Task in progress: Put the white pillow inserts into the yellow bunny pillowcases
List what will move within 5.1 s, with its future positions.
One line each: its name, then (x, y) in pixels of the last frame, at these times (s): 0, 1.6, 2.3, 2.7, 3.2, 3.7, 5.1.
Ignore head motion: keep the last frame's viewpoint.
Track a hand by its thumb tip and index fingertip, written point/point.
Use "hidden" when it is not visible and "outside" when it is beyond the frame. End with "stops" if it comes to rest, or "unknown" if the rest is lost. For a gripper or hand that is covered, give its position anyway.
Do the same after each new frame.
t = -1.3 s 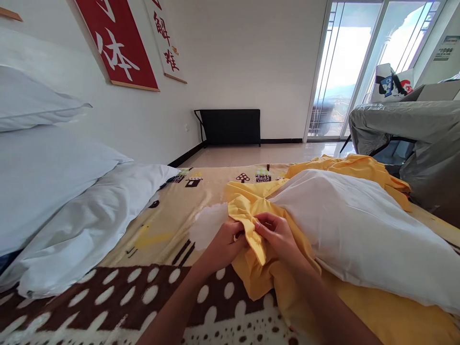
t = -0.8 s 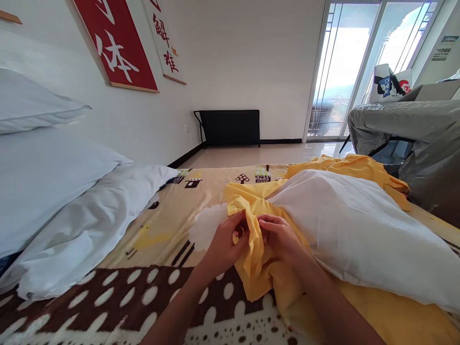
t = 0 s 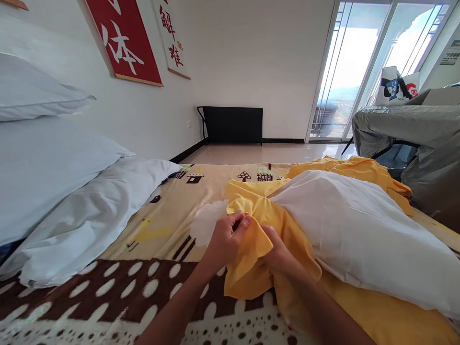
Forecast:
left hand: (251, 218)/(244, 232) (256, 221)/(244, 234) (244, 217)/(242, 220) (257, 225)/(247, 233) (244, 215)/(241, 228) (246, 226)/(248, 227) (251, 217)/(249, 228)
right hand: (245, 245)/(247, 245) (255, 227)/(256, 227) (259, 222)/(258, 223) (258, 231)/(258, 235) (254, 225)/(255, 232) (254, 229)/(255, 236) (254, 222)/(253, 225)

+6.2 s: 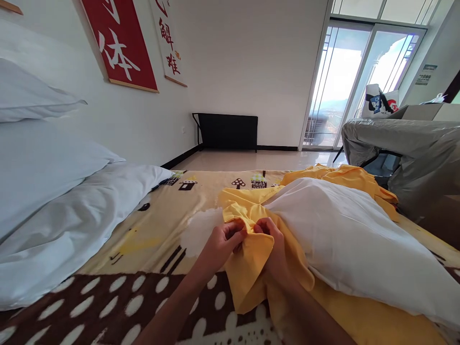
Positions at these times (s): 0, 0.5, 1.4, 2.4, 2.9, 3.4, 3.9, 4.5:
left hand: (248, 233)/(245, 240) (250, 228)/(243, 240) (249, 230)/(254, 232) (249, 237)/(247, 242) (250, 233)/(250, 237) (246, 231)/(248, 234) (246, 233)/(243, 241) (241, 231)/(240, 242)
right hand: (258, 229)/(257, 232) (250, 239)/(248, 233) (256, 226)/(255, 230) (254, 229)/(255, 234) (251, 231)/(248, 232) unknown

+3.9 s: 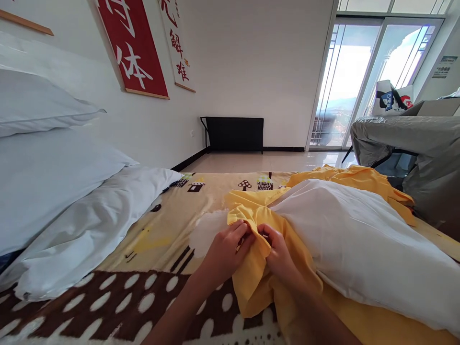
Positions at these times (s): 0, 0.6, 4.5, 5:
yellow bunny pillowcase: (278, 266) (278, 267) (268, 236) (237, 255)
left hand: (252, 235)/(249, 243) (247, 233)/(247, 244) (175, 224)/(173, 222) (164, 217)/(161, 216)
right hand: (255, 243)/(255, 240) (254, 245)/(257, 248) (277, 203)/(277, 209) (268, 258)/(270, 268)

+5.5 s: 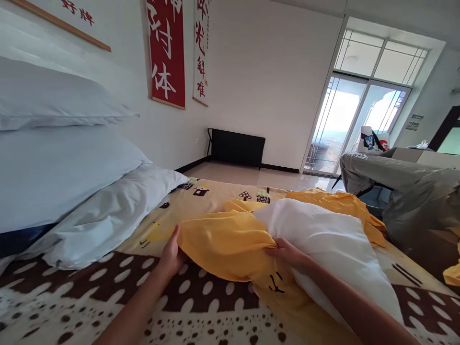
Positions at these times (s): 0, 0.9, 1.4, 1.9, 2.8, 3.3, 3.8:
yellow bunny pillowcase: (248, 251) (238, 252) (240, 257) (245, 256) (236, 257) (261, 260) (247, 256)
left hand: (184, 230)/(192, 229) (263, 276)/(262, 288) (212, 276)/(212, 277) (221, 232)/(218, 230) (205, 231)/(203, 229) (204, 230)/(204, 227) (201, 239)/(204, 232)
right hand: (264, 253)/(264, 258) (258, 266)/(257, 265) (271, 266)/(264, 258) (293, 301)/(287, 298) (282, 333)/(283, 331) (288, 245)/(297, 247) (267, 233)/(262, 232)

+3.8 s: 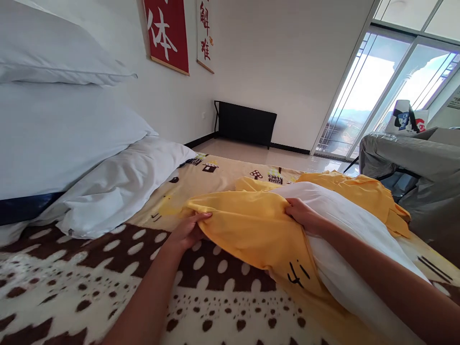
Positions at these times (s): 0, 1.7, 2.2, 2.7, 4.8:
yellow bunny pillowcase: (262, 238) (248, 223) (238, 229) (227, 259) (290, 175)
white pillow insert: (349, 244) (349, 244) (349, 244) (349, 244) (413, 158)
left hand: (212, 216)/(214, 208) (251, 240)/(247, 223) unknown
right hand: (286, 215)/(280, 214) (267, 246)/(272, 245) (265, 254)/(264, 248) unknown

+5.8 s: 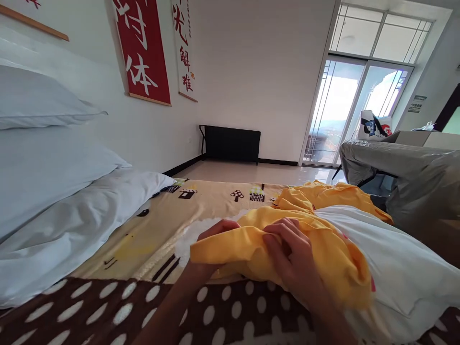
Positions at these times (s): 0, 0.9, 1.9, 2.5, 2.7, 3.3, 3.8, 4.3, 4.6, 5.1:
yellow bunny pillowcase: (298, 249) (299, 254) (302, 250) (296, 257) (302, 257) (295, 257) (299, 261) (293, 257) (293, 257) (287, 253)
white pillow insert: (388, 264) (380, 264) (381, 265) (379, 267) (386, 269) (381, 269) (392, 272) (381, 268) stops
left hand: (238, 243)/(240, 232) (244, 258)/(241, 263) (247, 271)/(248, 253) (251, 264)/(250, 273) (255, 270)/(250, 275) (245, 258)/(243, 253) (241, 256)/(239, 262) (243, 268)/(236, 274) (238, 259)/(234, 264) (224, 236)/(220, 245)
right hand: (268, 236)/(264, 241) (280, 233)/(278, 236) (269, 249)/(267, 256) (256, 272)/(264, 243) (266, 254)/(271, 269) (268, 256)/(268, 236) (275, 242)/(270, 251) (276, 237)/(275, 250) (279, 237)/(280, 253) (269, 259)/(265, 261)

